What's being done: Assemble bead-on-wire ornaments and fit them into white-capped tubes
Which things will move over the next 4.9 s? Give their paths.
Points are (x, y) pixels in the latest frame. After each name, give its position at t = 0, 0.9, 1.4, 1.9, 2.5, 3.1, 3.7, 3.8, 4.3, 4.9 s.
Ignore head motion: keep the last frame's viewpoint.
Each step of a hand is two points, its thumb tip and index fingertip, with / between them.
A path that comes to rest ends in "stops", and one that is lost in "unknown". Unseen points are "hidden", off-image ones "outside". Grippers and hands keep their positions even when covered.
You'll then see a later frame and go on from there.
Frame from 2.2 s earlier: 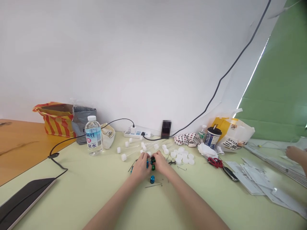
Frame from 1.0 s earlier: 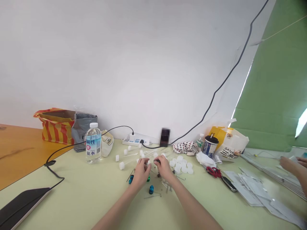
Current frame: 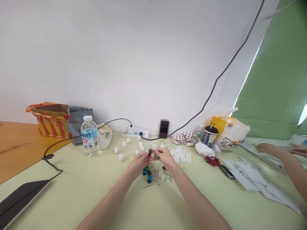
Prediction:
left hand: (150, 153)/(153, 155) (149, 153)/(149, 156) (151, 152)/(151, 155) (150, 152)/(150, 157) (149, 151)/(149, 158) (145, 151)/(146, 161) (146, 152)/(146, 157) (146, 151)/(145, 157) (144, 151)/(143, 159) (143, 152)/(143, 159)
right hand: (154, 150)/(153, 153) (148, 165)/(150, 159) (154, 158)/(151, 152) (152, 154)/(149, 152) (149, 151)/(148, 153) (147, 154)/(147, 152) (147, 154)/(148, 153) (146, 154)/(147, 153) (146, 157)/(146, 153) (145, 159)/(147, 153)

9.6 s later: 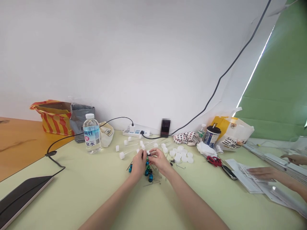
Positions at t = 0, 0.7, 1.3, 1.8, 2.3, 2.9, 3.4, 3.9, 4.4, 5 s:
left hand: (146, 152)/(145, 159) (146, 152)/(145, 159) (146, 152)/(145, 159) (146, 152)/(145, 159) (146, 152)/(144, 159) (146, 152)/(145, 159) (142, 149)/(140, 157) (150, 160)/(151, 156) (144, 160)/(147, 156) (145, 163)/(147, 160)
right hand: (148, 154)/(150, 154) (149, 152)/(150, 155) (149, 152)/(151, 155) (149, 152)/(150, 155) (149, 154)/(151, 153) (149, 154)/(150, 156) (155, 159)/(154, 158) (160, 160)/(156, 160) (152, 161)/(149, 160) (151, 162)/(148, 158)

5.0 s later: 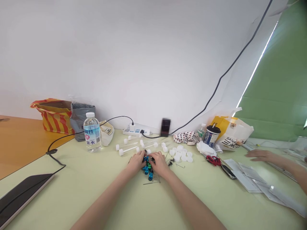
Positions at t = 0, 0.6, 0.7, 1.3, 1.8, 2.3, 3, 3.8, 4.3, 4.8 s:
blue bead ornament: (144, 159) (147, 154) (147, 154) (147, 152) (149, 151) (147, 155) (148, 153) (147, 153) (148, 154) (148, 156)
left hand: (145, 162)/(147, 159) (152, 156)/(153, 151) (152, 155)/(153, 152) (151, 152)/(150, 152) (150, 150)/(153, 149) (145, 150)/(145, 156) stops
right hand: (150, 161)/(148, 157) (152, 154)/(151, 149) (152, 153)/(151, 150) (150, 156)/(150, 153) (151, 152)/(152, 150) (147, 154)/(146, 153) (148, 155)/(148, 151) (148, 154)/(148, 152) (147, 155)/(148, 153) (149, 153)/(148, 155)

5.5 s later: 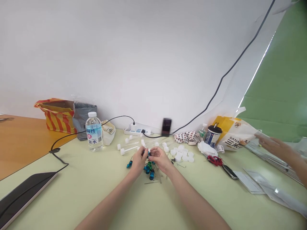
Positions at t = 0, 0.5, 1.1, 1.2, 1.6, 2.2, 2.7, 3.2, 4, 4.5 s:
right hand: (150, 154)/(151, 152) (151, 151)/(151, 155) (151, 151)/(150, 154) (150, 153)/(152, 151) (150, 153)/(150, 153) (150, 153)/(150, 155) (151, 151)/(151, 153) (149, 154)/(151, 153) (153, 148)/(151, 154) (151, 151)/(151, 154)

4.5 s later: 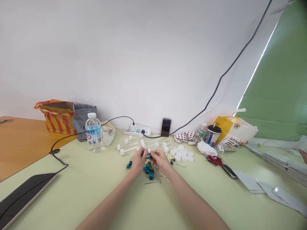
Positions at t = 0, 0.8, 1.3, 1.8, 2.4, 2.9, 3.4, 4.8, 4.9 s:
right hand: (150, 151)/(151, 154) (149, 152)/(151, 156) (149, 158)/(151, 156) (151, 154)/(151, 155) (153, 152)/(152, 155) (161, 159)/(158, 157) (161, 158)/(158, 158) (157, 158)/(154, 156) (158, 158)/(154, 156)

